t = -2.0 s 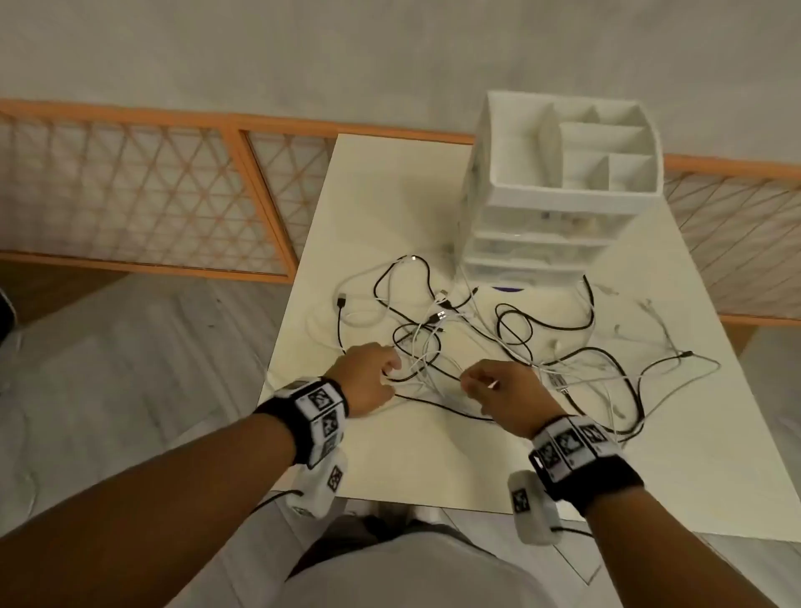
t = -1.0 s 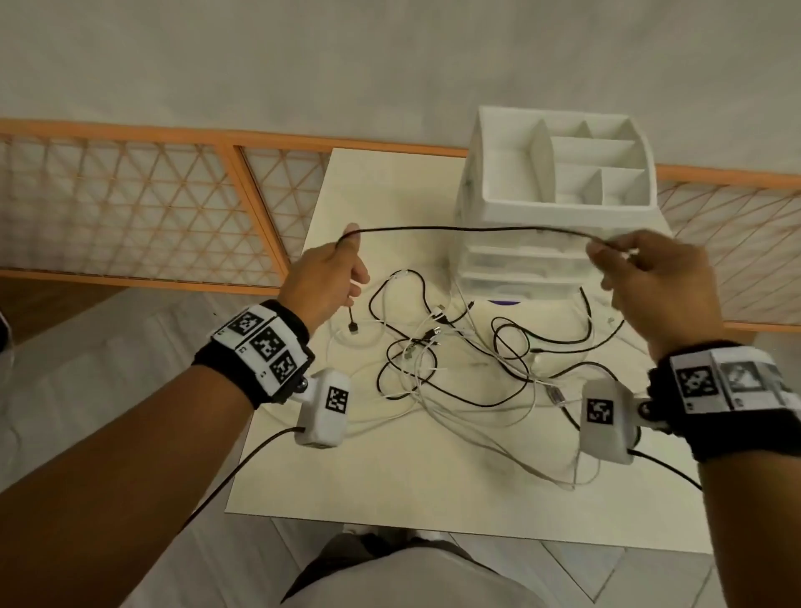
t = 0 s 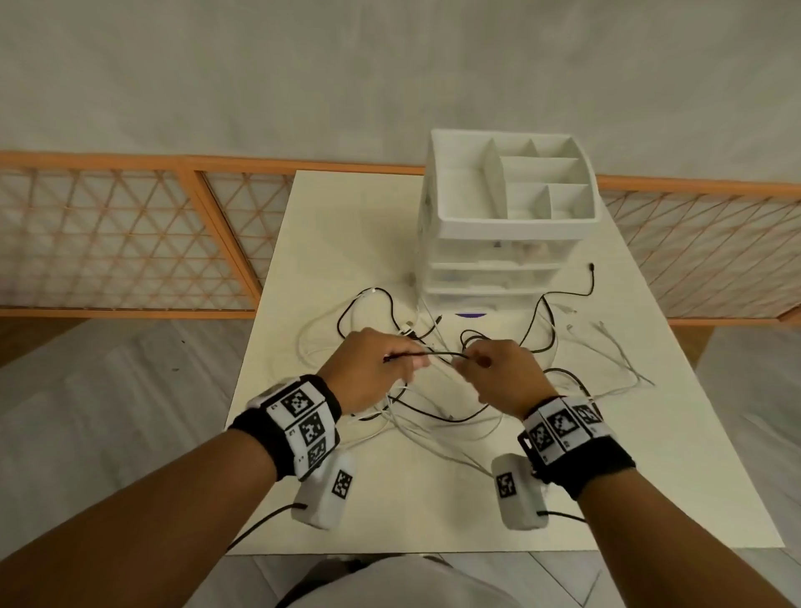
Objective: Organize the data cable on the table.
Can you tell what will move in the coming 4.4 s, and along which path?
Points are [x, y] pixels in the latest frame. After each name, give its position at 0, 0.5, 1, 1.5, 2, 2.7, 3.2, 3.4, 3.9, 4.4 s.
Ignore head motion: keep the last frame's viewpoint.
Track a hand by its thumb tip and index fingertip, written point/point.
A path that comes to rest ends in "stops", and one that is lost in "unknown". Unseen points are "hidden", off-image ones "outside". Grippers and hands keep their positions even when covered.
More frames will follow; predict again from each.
bunch of black and white data cables: [438, 355] [452, 338] [443, 328] [435, 292] [464, 320] [491, 335] [491, 337] [490, 336] [491, 335] [480, 338]
left hand: [423, 358]/[429, 362] [346, 382]/[350, 407] [406, 335]/[417, 359] [325, 210]/[331, 250] [364, 247]/[371, 284] [427, 353]/[422, 379] [390, 314]/[403, 334] [388, 315]/[400, 336] [386, 329]/[396, 347] [391, 322]/[402, 339]
right hand: [453, 361]/[458, 373] [438, 463]/[436, 443] [462, 309]/[462, 307] [563, 403]/[570, 429] [624, 247]/[610, 230] [694, 170]/[675, 143] [778, 120]/[744, 98] [676, 174]/[666, 143] [708, 146]/[680, 151] [603, 321]/[615, 273]

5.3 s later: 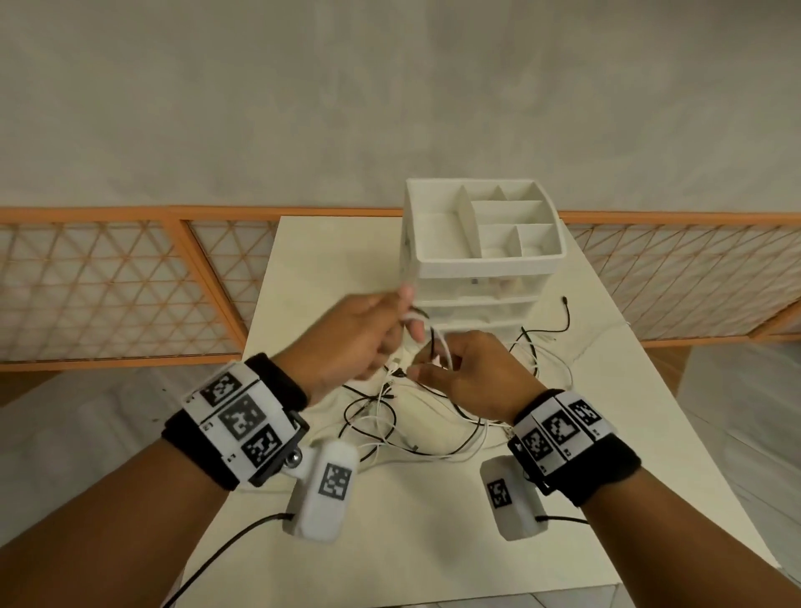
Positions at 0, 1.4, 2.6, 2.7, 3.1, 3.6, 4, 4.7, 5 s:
bunch of black and white data cables: [432, 349] [441, 333] [456, 355] [460, 358] [471, 356] [480, 331] [480, 323] [457, 361] [447, 355]
left hand: [405, 286]/[422, 337] [364, 265]/[366, 301] [402, 333]/[405, 361] [403, 337]/[410, 367] [434, 347]/[448, 369] [401, 307]/[410, 335] [391, 239]/[410, 264] [363, 313]/[375, 337] [339, 291]/[350, 321]
right hand: [412, 369]/[417, 371] [487, 381]/[493, 397] [470, 441]/[452, 421] [490, 471]/[469, 459] [483, 301]/[480, 295] [583, 265]/[570, 283] [584, 321]/[550, 364] [601, 165]/[595, 176] [627, 216]/[598, 230]

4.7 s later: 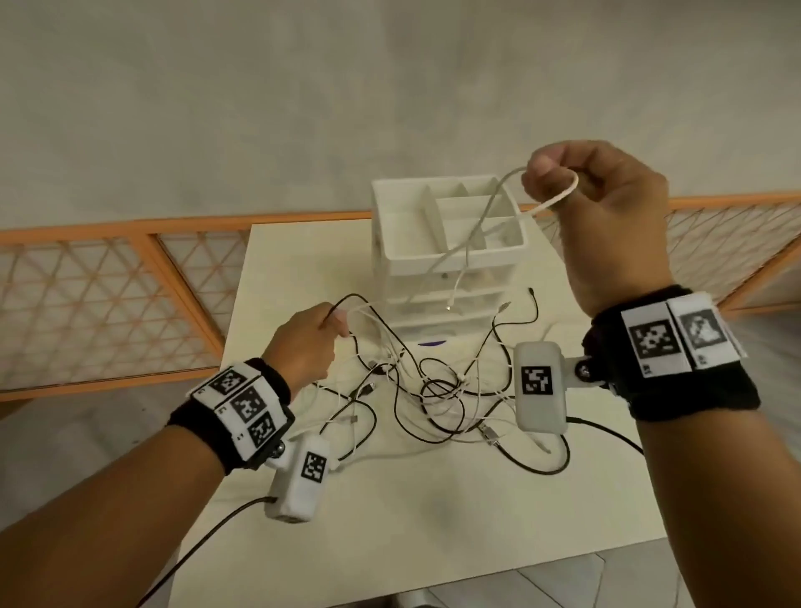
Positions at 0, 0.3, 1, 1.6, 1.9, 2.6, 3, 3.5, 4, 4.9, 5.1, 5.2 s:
bunch of black and white data cables: [425, 351] [418, 347] [400, 342] [417, 345] [410, 348] [459, 311] [439, 358] [434, 357] [429, 331] [440, 333] stops
left hand: [335, 313]/[348, 335] [309, 292]/[322, 321] [372, 307]/[389, 328] [368, 338]/[384, 358] [372, 301]/[380, 349] [381, 373]/[369, 394] [394, 354]/[364, 386] [378, 375]/[358, 408] [408, 301]/[416, 338] [414, 287]/[437, 301] [398, 324]/[401, 354] [380, 346]/[381, 377]
right hand: [539, 158]/[535, 168] [574, 204]/[550, 219] [396, 346]/[385, 327] [497, 270]/[498, 279] [407, 330]/[419, 258] [551, 213]/[561, 225] [453, 390]/[444, 330] [429, 435]/[429, 409] [446, 275]/[442, 279] [458, 242]/[442, 236] [557, 212]/[550, 195] [588, 215]/[590, 188]

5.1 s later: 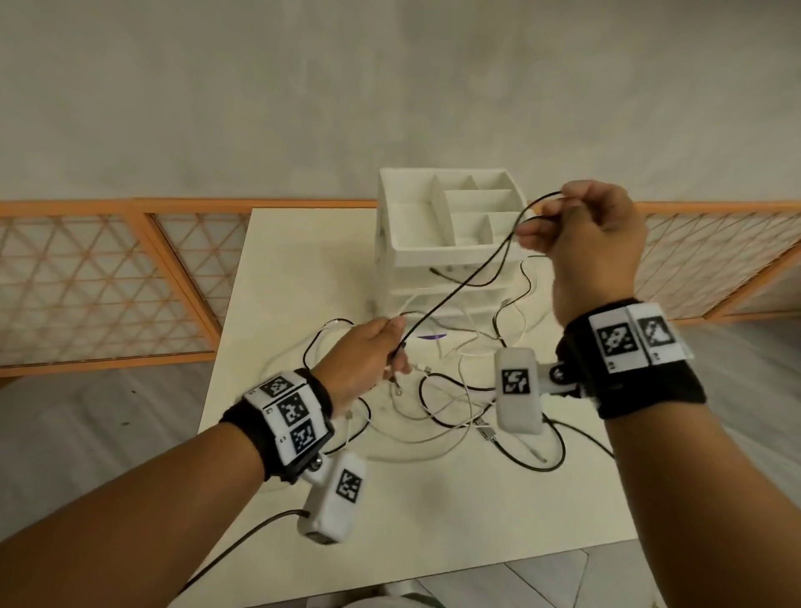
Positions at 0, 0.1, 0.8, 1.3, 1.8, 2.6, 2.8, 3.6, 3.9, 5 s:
bunch of black and white data cables: [451, 320] [451, 323] [446, 326] [435, 329] [437, 338] [475, 323] [472, 363] [440, 347] [444, 339] [449, 321]
left hand: [404, 315]/[406, 346] [384, 337]/[384, 368] [405, 312]/[411, 346] [384, 324]/[398, 349] [394, 347]/[401, 376] [366, 351]/[330, 386] [363, 356]/[356, 387] [364, 394]/[350, 426] [397, 336]/[399, 362] [358, 285]/[353, 311]
right hand: [572, 209]/[567, 190] [602, 213]/[606, 186] [471, 282]/[469, 290] [455, 297]/[451, 307] [458, 316]/[450, 296] [565, 249]/[579, 259] [552, 345]/[562, 324] [440, 441]/[430, 394] [431, 385]/[426, 388] [546, 297]/[529, 319]

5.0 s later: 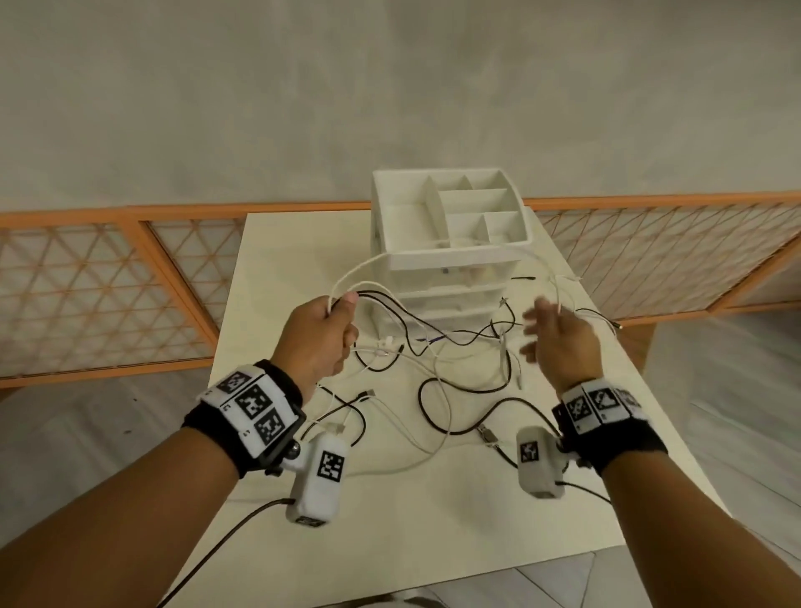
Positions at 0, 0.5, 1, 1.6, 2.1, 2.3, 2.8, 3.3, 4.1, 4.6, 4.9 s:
bunch of black and white data cables: [444, 326] [436, 300] [461, 347] [427, 339] [437, 347] [431, 358] [463, 355] [450, 377] [454, 365] [459, 361] [453, 354]
left hand: [351, 292]/[345, 319] [392, 255]/[398, 277] [393, 356]/[375, 380] [403, 313]/[409, 346] [385, 333]/[390, 363] [413, 337]/[410, 373] [357, 385]/[348, 407] [387, 411]/[379, 423] [360, 370]/[347, 403] [365, 361]/[361, 386] [376, 334]/[385, 359]
right hand: [543, 298]/[526, 321] [463, 256]/[470, 313] [585, 238]/[582, 283] [422, 333]/[418, 326] [461, 324]/[464, 297] [408, 378]/[404, 346] [544, 348]/[552, 296] [472, 364]/[483, 363] [514, 434]/[520, 419] [523, 424]/[530, 424] [497, 336]/[496, 340]

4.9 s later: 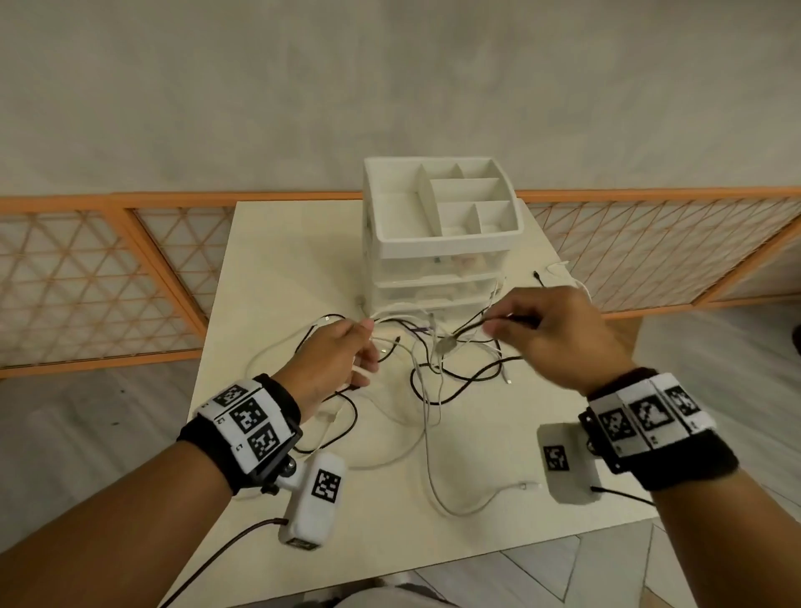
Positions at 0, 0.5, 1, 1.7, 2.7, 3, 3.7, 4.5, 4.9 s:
bunch of black and white data cables: [444, 341] [424, 323] [432, 309] [443, 324] [402, 308] [453, 297] [432, 361] [437, 279] [447, 335]
left hand: [369, 320]/[377, 345] [380, 316]/[383, 337] [346, 301]/[355, 324] [342, 300]/[339, 321] [401, 305]/[387, 327] [381, 312]/[362, 336] [387, 392]/[377, 421] [405, 293]/[414, 319] [367, 335]/[374, 357]
right hand: [488, 322]/[487, 326] [435, 320]/[458, 331] [548, 198]/[530, 199] [573, 206]/[569, 203] [383, 339]/[379, 287] [534, 278]/[532, 274] [439, 358]/[441, 332] [422, 314]/[413, 319] [591, 218]/[593, 204]

